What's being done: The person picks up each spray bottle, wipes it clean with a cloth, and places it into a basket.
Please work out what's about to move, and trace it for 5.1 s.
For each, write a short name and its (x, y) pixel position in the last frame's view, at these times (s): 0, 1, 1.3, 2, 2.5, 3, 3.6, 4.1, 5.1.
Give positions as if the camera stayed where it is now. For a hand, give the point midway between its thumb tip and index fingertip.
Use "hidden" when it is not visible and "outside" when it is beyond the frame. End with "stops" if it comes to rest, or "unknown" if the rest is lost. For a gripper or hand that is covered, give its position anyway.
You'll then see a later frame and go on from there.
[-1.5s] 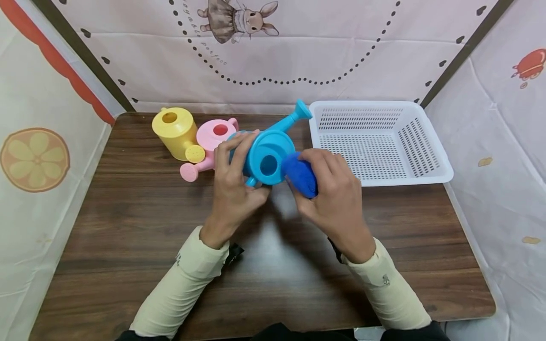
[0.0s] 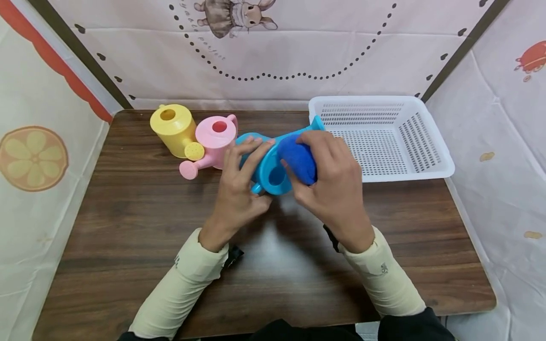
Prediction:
blue watering can: (269, 163) (271, 165) (273, 158) (273, 161) (278, 157) (271, 160) (277, 159) (276, 167) (350, 105)
dark blue cloth: (298, 158) (307, 159) (279, 182) (316, 164) (283, 184) (311, 176) (282, 193) (311, 170) (339, 204)
left hand: (265, 165) (262, 168) (263, 161) (260, 162) (266, 161) (258, 161) (262, 161) (266, 169) (331, 109)
right hand: (280, 153) (288, 153) (263, 176) (297, 157) (268, 179) (293, 170) (268, 187) (292, 164) (320, 198)

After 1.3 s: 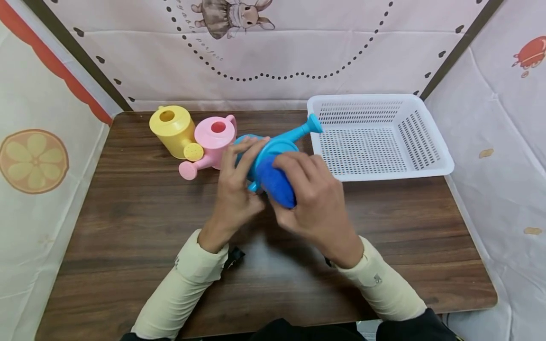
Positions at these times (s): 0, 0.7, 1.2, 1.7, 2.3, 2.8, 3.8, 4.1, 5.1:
blue watering can: (270, 157) (270, 160) (274, 156) (268, 159) (273, 158) (273, 166) (346, 104) (365, 105) (368, 137)
dark blue cloth: (276, 181) (313, 162) (280, 183) (308, 175) (280, 192) (308, 169) (337, 203) (344, 205) (358, 201)
left hand: (261, 161) (258, 161) (264, 161) (256, 161) (259, 160) (264, 168) (328, 107) (348, 103) (360, 135)
right hand: (261, 175) (294, 156) (265, 179) (291, 169) (266, 186) (290, 163) (318, 197) (325, 199) (341, 195)

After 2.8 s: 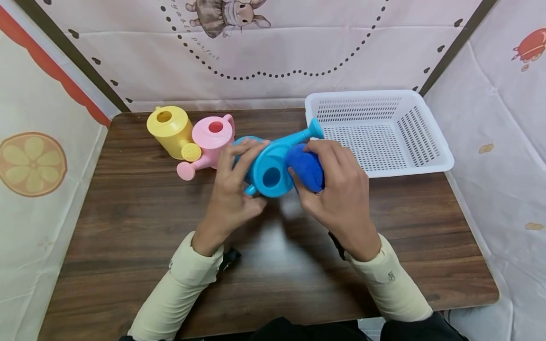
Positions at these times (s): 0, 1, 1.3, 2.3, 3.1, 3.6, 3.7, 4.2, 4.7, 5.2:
blue watering can: (269, 166) (342, 101) (362, 102) (367, 135) stops
pink watering can: (212, 139) (212, 139) (212, 139) (212, 139) (224, 149) (246, 161) (253, 168) (264, 171) (265, 174) (259, 176)
dark blue cloth: (305, 168) (335, 201) (341, 203) (357, 200) (346, 204) (326, 208) (326, 208) (326, 191) (293, 189) (313, 167)
left hand: (260, 168) (325, 105) (345, 101) (358, 132) (231, 134) (235, 154) (242, 160) (243, 177) (254, 190) (246, 189)
right hand: (286, 162) (315, 196) (323, 197) (339, 193) (327, 198) (308, 203) (307, 202) (304, 182) (274, 182) (289, 163)

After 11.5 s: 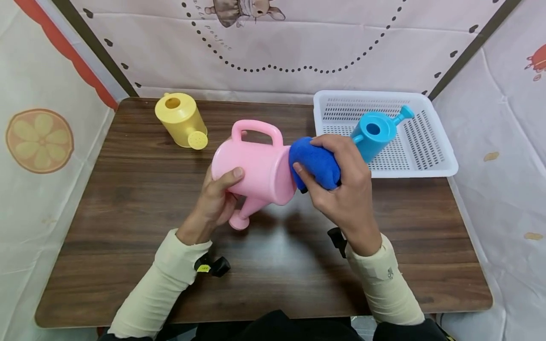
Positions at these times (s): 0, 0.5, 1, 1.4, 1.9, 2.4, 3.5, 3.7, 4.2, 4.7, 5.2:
pink watering can: (254, 171) (245, 155) (259, 173) (249, 160) (254, 169) (245, 157) (243, 157) (239, 151) (237, 148) (239, 155) (248, 178)
dark blue cloth: (315, 163) (301, 182) (316, 162) (307, 177) (306, 176) (305, 174) (299, 163) (294, 173) (274, 188) (292, 168) (297, 173)
left hand: (234, 155) (224, 141) (239, 156) (226, 144) (235, 152) (222, 144) (217, 150) (209, 142) (214, 150) (218, 148) (231, 158)
right hand: (292, 157) (280, 176) (294, 156) (287, 171) (284, 169) (285, 167) (277, 158) (273, 168) (254, 183) (270, 165) (276, 166)

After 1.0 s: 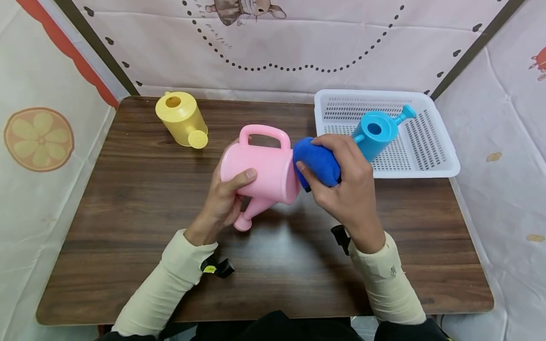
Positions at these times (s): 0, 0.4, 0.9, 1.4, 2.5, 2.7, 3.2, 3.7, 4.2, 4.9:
pink watering can: (259, 172) (249, 159) (254, 168) (245, 156) (243, 157) (239, 151) (237, 148) (239, 154) (248, 178) (245, 187)
dark blue cloth: (317, 162) (307, 177) (306, 176) (306, 173) (299, 162) (294, 173) (274, 188) (292, 168) (297, 173) (302, 170)
left hand: (239, 155) (226, 144) (235, 151) (222, 143) (217, 149) (209, 142) (214, 149) (217, 147) (231, 157) (236, 172)
right hand: (294, 156) (287, 171) (284, 169) (285, 167) (277, 157) (273, 167) (254, 183) (270, 164) (276, 165) (278, 163)

